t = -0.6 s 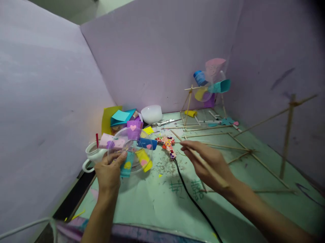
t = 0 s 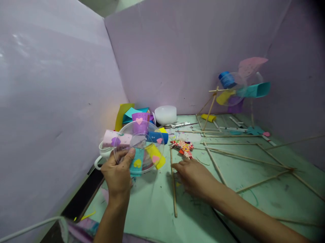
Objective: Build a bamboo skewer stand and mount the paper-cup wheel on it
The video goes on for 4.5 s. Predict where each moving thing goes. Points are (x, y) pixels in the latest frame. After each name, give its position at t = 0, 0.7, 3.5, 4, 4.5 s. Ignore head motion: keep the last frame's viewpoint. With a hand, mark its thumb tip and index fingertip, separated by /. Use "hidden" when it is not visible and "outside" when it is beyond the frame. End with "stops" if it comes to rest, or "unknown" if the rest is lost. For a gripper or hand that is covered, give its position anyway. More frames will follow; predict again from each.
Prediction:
clear plastic wheel with colored paper cups: (139, 146) (143, 144) (154, 162) (154, 164) hidden
bamboo skewer: (173, 181) (179, 191) stops
floral patterned glue gun: (183, 147) (183, 147) (195, 169) stops
left hand: (134, 149)/(131, 150) (139, 148)/(137, 151) (163, 163)/(161, 167) (165, 164)/(163, 169) unknown
right hand: (183, 175)/(176, 172) (191, 152)/(197, 160) (203, 186)/(192, 188) stops

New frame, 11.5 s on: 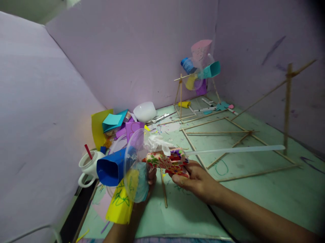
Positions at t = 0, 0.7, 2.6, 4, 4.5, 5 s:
clear plastic wheel with colored paper cups: hidden (132, 164) (131, 163) (134, 162) (136, 161) (136, 160)
crumpled white tissue: (158, 144) (158, 146) (159, 141) (161, 140) (161, 139) hidden
right hand: (172, 177)/(176, 183) (172, 177)/(171, 180) (173, 175)/(176, 180) (173, 173)/(174, 177) stops

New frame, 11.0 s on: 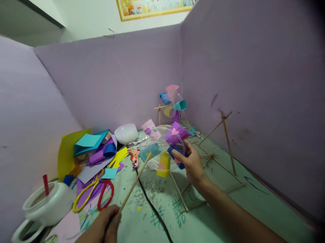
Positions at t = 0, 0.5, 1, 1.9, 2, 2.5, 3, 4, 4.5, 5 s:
clear plastic wheel with colored paper cups: (162, 147) (161, 148) (159, 148) (159, 153) (159, 153) (163, 151) (159, 153) (147, 179) (147, 186) (148, 182)
bamboo skewer: hidden hidden (145, 190) (136, 201) (136, 203) (126, 222) (137, 187) hidden hidden (156, 174)
right hand: (172, 150)/(176, 142) (170, 153)/(175, 144) (169, 161)/(175, 146) (169, 164)/(173, 149) (169, 164)/(174, 149) (170, 164)/(176, 150) (167, 166)/(174, 153) (164, 170)/(162, 155) (156, 195)/(153, 162) (157, 174)/(156, 166)

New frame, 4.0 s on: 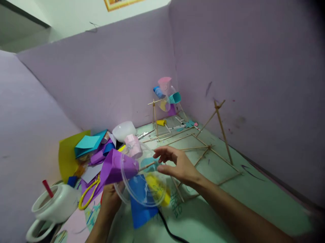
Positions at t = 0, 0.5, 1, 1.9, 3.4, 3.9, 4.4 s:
clear plastic wheel with colored paper cups: (139, 177) (140, 184) (143, 179) (153, 167) (138, 176) (134, 177) (148, 178)
bamboo skewer: hidden hidden (148, 171) (151, 163) hidden (139, 169) (145, 175)
right hand: (156, 167)/(155, 152) (149, 192)/(146, 160) (150, 172)/(149, 163) (157, 156)/(154, 153) (155, 172)/(151, 158) (158, 161)/(157, 163) (161, 154)/(161, 158)

